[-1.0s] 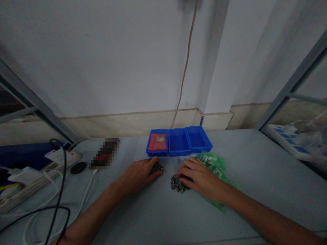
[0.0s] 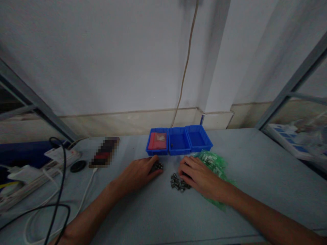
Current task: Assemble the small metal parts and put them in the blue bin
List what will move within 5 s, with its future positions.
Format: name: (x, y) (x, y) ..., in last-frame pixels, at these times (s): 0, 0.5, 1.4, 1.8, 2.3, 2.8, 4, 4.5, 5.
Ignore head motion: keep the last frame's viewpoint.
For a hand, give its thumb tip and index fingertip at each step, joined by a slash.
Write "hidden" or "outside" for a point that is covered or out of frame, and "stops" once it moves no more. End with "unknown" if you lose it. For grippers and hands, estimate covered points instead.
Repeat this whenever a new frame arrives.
small metal part: hidden hidden (185, 157) (185, 156) (191, 157) (193, 157) (183, 157) (184, 164) (183, 160)
right hand: (181, 177)/(180, 177) (182, 172)/(181, 175) (187, 158)/(189, 159) (186, 157)/(186, 155) (191, 149)/(190, 161) (192, 149)/(197, 162) (185, 157)/(187, 157) (182, 170)/(181, 164) (186, 159)/(182, 160)

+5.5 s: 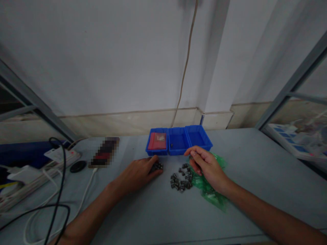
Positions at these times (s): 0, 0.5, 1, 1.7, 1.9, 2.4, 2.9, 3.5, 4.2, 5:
small metal part: (190, 156) (184, 164) (183, 160) (193, 157) (192, 157) (187, 156) (187, 159) (188, 157) (189, 151) (185, 146)
right hand: (190, 150)/(186, 156) (183, 162)/(191, 164) (185, 160)/(181, 159) (192, 149)/(194, 163) (190, 150)/(194, 163) (188, 157)/(189, 159) (189, 160)/(187, 160) (190, 158)/(188, 159) (192, 155)/(187, 147) (184, 168)/(184, 167)

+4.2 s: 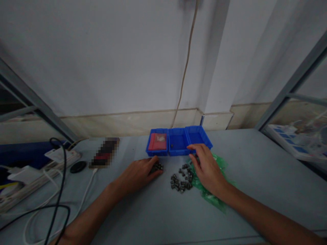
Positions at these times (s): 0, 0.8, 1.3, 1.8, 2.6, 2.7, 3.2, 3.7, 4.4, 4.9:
right hand: (192, 155)/(187, 148) (184, 169)/(184, 168) (188, 159)/(186, 156) (182, 162)/(188, 163) (186, 156)/(187, 153) (185, 158)/(187, 156) (183, 165)/(187, 163) (188, 157)/(183, 160) (188, 157)/(184, 154) (185, 159)/(185, 158)

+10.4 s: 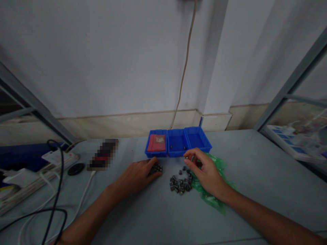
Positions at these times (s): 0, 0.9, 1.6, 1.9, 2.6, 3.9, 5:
small metal part: (186, 158) (192, 155) (195, 154) (194, 154) (194, 154) (193, 154) (185, 159)
left hand: (161, 173)/(158, 165) (161, 173)/(158, 165) (161, 172)/(158, 166) (161, 172)/(158, 165) (160, 172)/(158, 166) (155, 168)/(157, 167) (153, 169)/(156, 166)
right hand: (185, 160)/(184, 158) (192, 151)/(189, 155) (194, 150)/(190, 153) (194, 149)/(190, 153) (193, 149)/(190, 153) (193, 150)/(189, 154) (184, 160)/(185, 158)

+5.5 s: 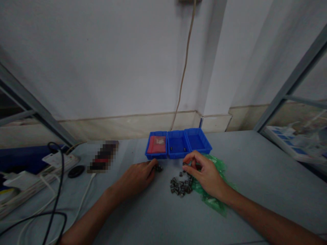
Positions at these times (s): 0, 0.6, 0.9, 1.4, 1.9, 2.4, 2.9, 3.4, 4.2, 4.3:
small metal part: (184, 164) (186, 160) (187, 159) (190, 162) (190, 160) (187, 159) (185, 161) (190, 163) (186, 159) (186, 160)
right hand: (183, 166)/(184, 164) (187, 160)/(186, 162) (188, 158)/(187, 164) (189, 155)/(191, 172) (191, 154)/(193, 171) (188, 157)/(186, 161) (185, 160)/(187, 165) (189, 156)/(191, 173) (185, 160)/(187, 159) (185, 160)/(187, 159)

